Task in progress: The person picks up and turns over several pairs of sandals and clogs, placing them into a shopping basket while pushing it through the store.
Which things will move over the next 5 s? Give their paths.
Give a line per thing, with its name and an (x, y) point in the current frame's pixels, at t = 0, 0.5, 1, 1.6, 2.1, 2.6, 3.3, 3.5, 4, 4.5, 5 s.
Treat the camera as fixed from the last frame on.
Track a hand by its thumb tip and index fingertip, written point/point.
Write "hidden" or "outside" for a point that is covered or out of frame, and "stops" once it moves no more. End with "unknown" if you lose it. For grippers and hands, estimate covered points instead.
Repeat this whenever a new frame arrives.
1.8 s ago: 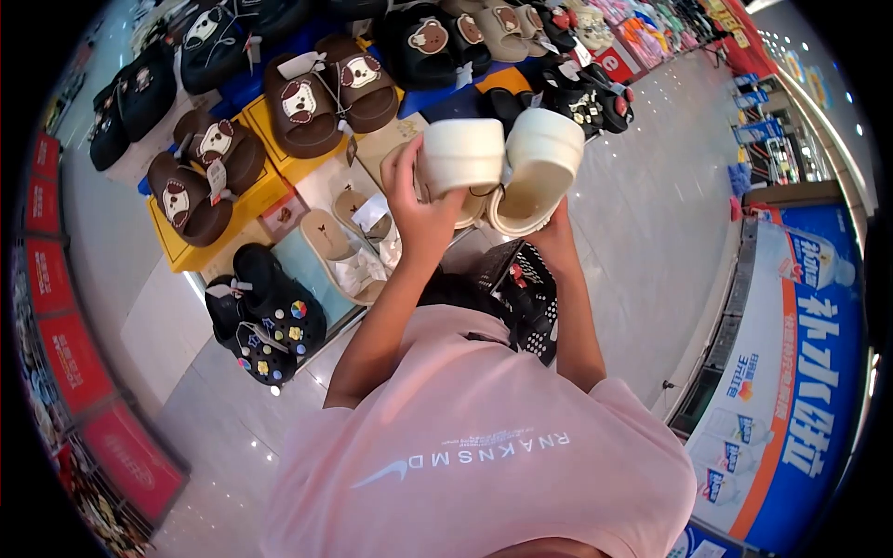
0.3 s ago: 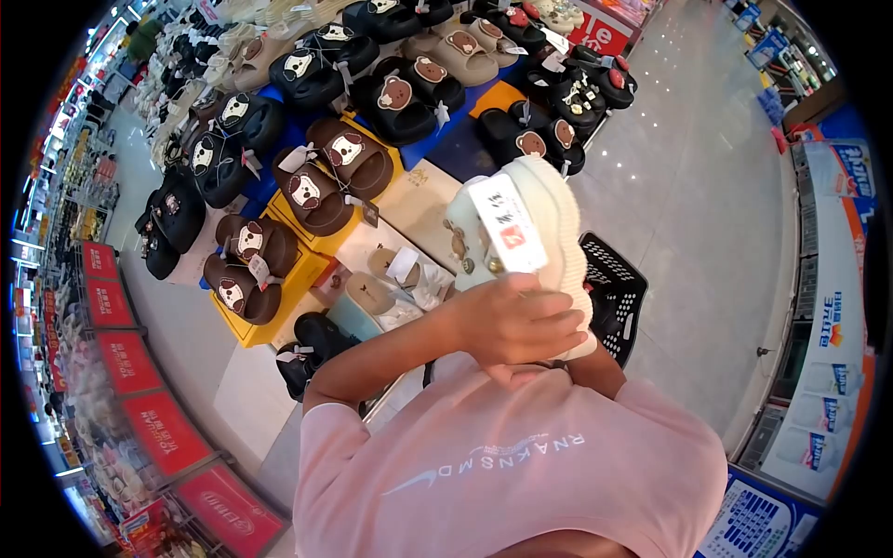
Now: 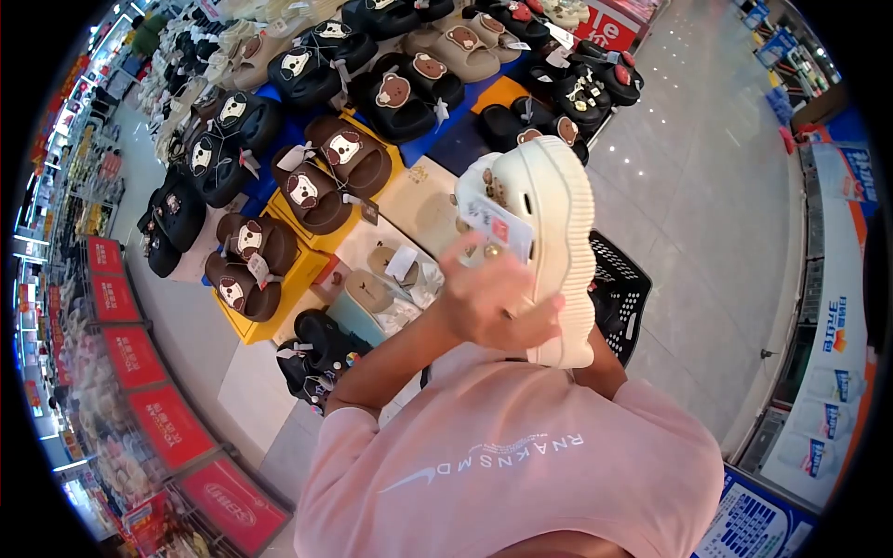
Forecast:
pair of cream clogs with gold charms: (530, 237) (528, 219) (534, 198) (512, 220) (520, 216) (420, 208) (485, 261) (532, 270) (681, 362) (741, 380) (680, 327)
left hand: (556, 333)/(548, 281) (504, 258)/(487, 200) (537, 269)/(505, 172) (536, 276)/(522, 243) (514, 273)/(492, 254) (343, 252)/(364, 214) (437, 257)/(470, 237) (466, 248)/(501, 234) (616, 333)/(610, 309) (688, 381)/(695, 356) (645, 291)/(645, 295)
right hand: (565, 213)/(505, 194) (562, 246)/(519, 224) (524, 193)/(513, 174) (536, 204)/(512, 186) (564, 201)/(526, 182) (496, 260)/(522, 202) (545, 320)/(541, 295) (616, 335)/(631, 300) (749, 377)/(738, 338) (772, 415)/(770, 363) (716, 354)/(712, 326)

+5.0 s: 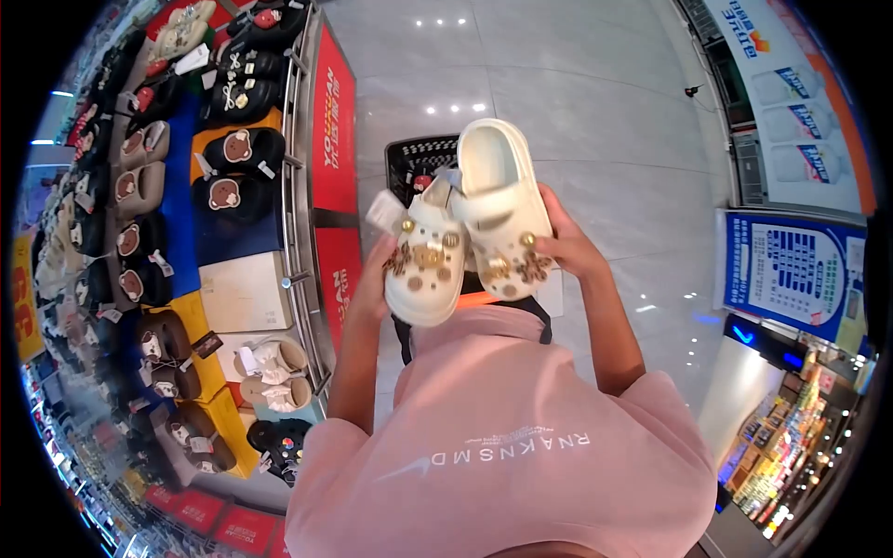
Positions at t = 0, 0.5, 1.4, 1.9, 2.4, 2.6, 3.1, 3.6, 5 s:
pair of cream clogs with gold charms: (467, 230) (450, 221) (451, 154) (467, 147) (464, 140) (464, 132) (454, 97) (474, 64) outside
black shopping basket with orange handle: (426, 174) (426, 174) (426, 174) (475, 181) (468, 175) (467, 164) (452, 123) (466, 80) (511, 10)
pair of black clogs with flower charms: hidden hidden (471, 191) (480, 187) (479, 178) (477, 169) (462, 141) (474, 102) (509, 25)
left hand: (389, 234)/(409, 223) (413, 215)/(427, 218) (426, 160)/(411, 164) (459, 267)/(452, 280) (447, 257)/(441, 264) (443, 244)/(436, 253) (430, 194)/(425, 196) (440, 131)/(434, 134) (484, 44)/(476, 49)
right hand: (531, 239)/(522, 185) (482, 206)/(487, 215) (499, 183)/(498, 177) (478, 282)/(467, 269) (478, 283)/(476, 272) (472, 272)/(469, 262) (445, 227)/(450, 221) (444, 165)/(451, 160) (492, 62)/(496, 65)

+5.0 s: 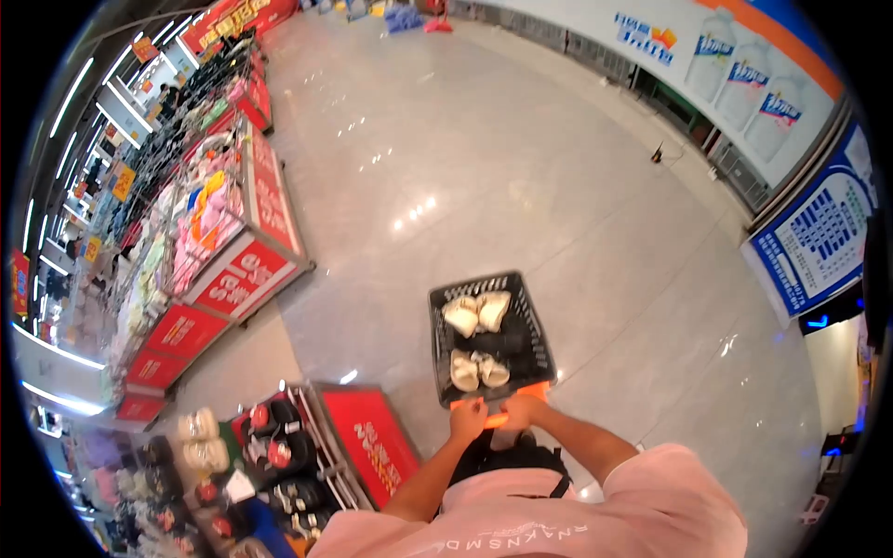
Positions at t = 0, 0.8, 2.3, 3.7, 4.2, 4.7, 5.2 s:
pair of cream clogs with gold charms: (476, 312) (502, 265) (553, 323) (565, 402) (593, 431) (573, 487) (554, 530)
black shopping basket with orange handle: (488, 339) (501, 295) (535, 331) (559, 379) (562, 413) (553, 454) (541, 489)
pair of black clogs with flower charms: (494, 343) (502, 301) (519, 320) (557, 361) (579, 399) (564, 455) (546, 500)
left hand: (484, 404)/(479, 406) (463, 330)/(460, 333) (509, 287)/(508, 285) (605, 323)/(606, 321) (600, 362)/(601, 358) (596, 410)/(598, 405) (584, 455)/(586, 450)
right hand: (502, 429)/(507, 415) (464, 366)/(475, 363) (474, 278)/(476, 290) (594, 287)/(585, 294) (590, 327)/(579, 338) (586, 381)/(576, 392) (570, 437)/(562, 448)

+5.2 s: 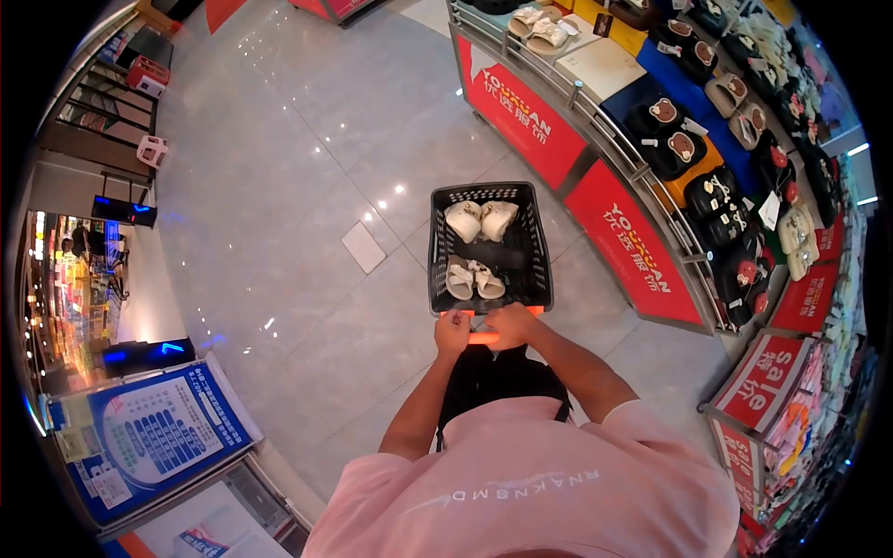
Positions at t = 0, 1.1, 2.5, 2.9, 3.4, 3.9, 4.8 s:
pair of cream clogs with gold charms: (480, 220) (454, 145) (462, 150) stops
black shopping basket with orange handle: (488, 250) (460, 156) (475, 150) stops
pair of black clogs with flower charms: (495, 257) (476, 180) (490, 188) (485, 187) (485, 146) (458, 67) (391, 141)
left hand: (465, 315)/(463, 319) (462, 241)/(456, 250) (494, 179)/(491, 190) (480, 178)/(477, 188) (470, 145)/(454, 126) (404, 97)/(384, 63) (334, 136)/(356, 122)
right hand: (493, 346)/(496, 329) (483, 263)/(489, 253) (498, 208)/(508, 201) (495, 196)/(506, 190) (510, 156)/(495, 162) (491, 54)/(480, 52) (432, 108)/(417, 126)

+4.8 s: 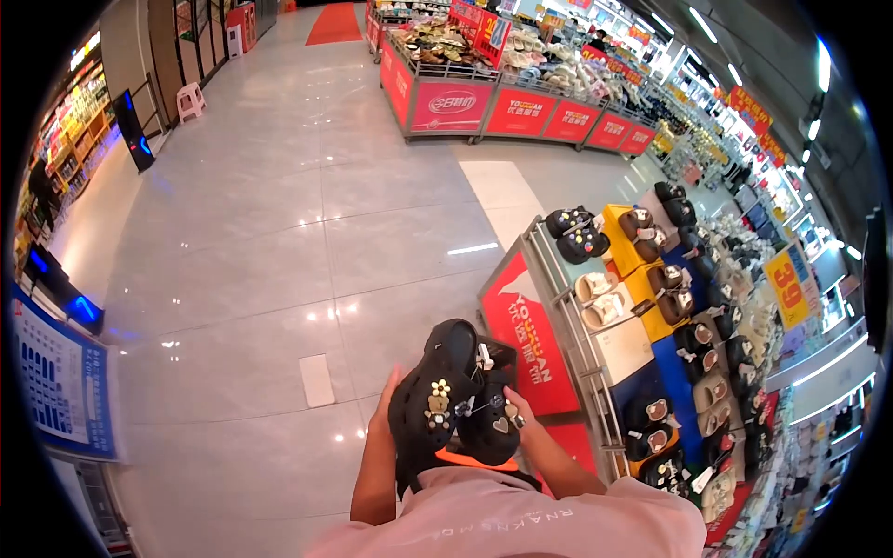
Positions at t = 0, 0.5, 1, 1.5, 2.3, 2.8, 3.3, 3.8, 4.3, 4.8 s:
pair of cream clogs with gold charms: (464, 365) (464, 365) (464, 365) (464, 365) (464, 365) (463, 360) (441, 335) (419, 298) (418, 265) (424, 235)
black shopping basket with orange handle: (497, 363) (497, 363) (497, 363) (497, 363) (497, 363) (473, 388) (460, 359) (442, 313) (431, 278) (431, 241)
pair of black clogs with flower charms: (453, 398) (547, 391) (615, 378) (633, 363) stops
left hand: (409, 371)/(433, 363) (530, 360)/(525, 355) (603, 347)/(598, 345) (623, 329)/(623, 336) (457, 440)/(454, 440) (480, 466)/(461, 458) (497, 423)/(478, 419) (483, 360)/(470, 361) (446, 314)/(440, 312) (424, 255)/(420, 256)
right hand: (506, 387)/(483, 393) (587, 399)/(582, 386) (641, 389)/(647, 382) (656, 368)/(664, 372) (622, 401)/(623, 393) (503, 465)/(507, 456) (514, 415)/(511, 411) (497, 350)/(500, 347) (470, 307)/(471, 305) (443, 257)/(447, 258)

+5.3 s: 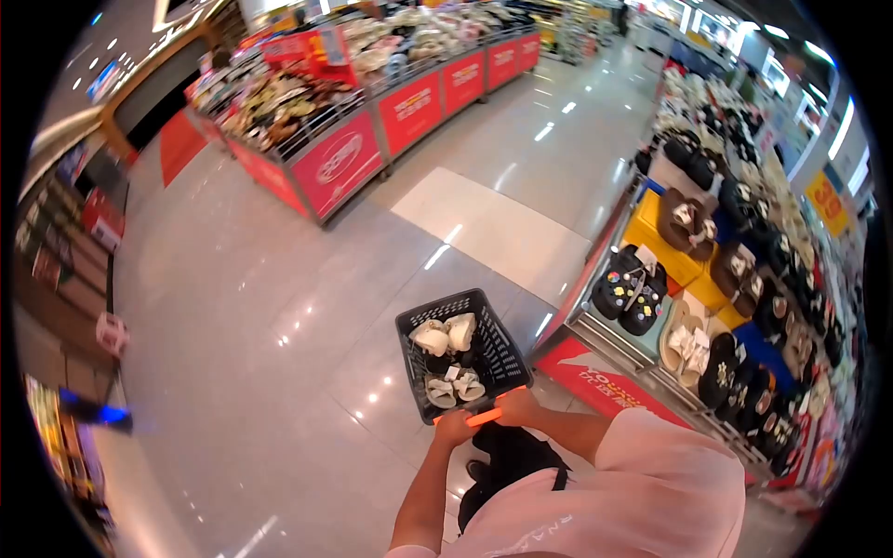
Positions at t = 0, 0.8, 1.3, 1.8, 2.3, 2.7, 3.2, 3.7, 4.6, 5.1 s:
pair of cream clogs with gold charms: (442, 333) (457, 278) (464, 240) (486, 219) (508, 206) (519, 186) (530, 164) (545, 153) (566, 133) (572, 122)
black shopping basket with orange handle: (460, 354) (458, 303) (469, 263) (485, 240) (501, 222) (514, 201) (530, 179) (543, 165) (562, 142) (573, 131)
left hand: (482, 424)/(473, 418) (437, 343)/(435, 339) (433, 282)/(430, 282) (445, 240)/(442, 239) (462, 208)/(457, 206) (480, 182)/(479, 182) (504, 158)/(504, 159) (523, 139)/(522, 141) (548, 119)/(546, 120) (561, 105)/(559, 108)
right hand: (500, 416)/(504, 409) (460, 343)/(464, 344) (450, 287)/(458, 288) (462, 242)/(468, 245) (477, 210)/(481, 214) (494, 184)/(498, 188) (517, 162)/(522, 167) (536, 144)/(540, 148) (561, 117)/(564, 120) (570, 106)/(573, 110)

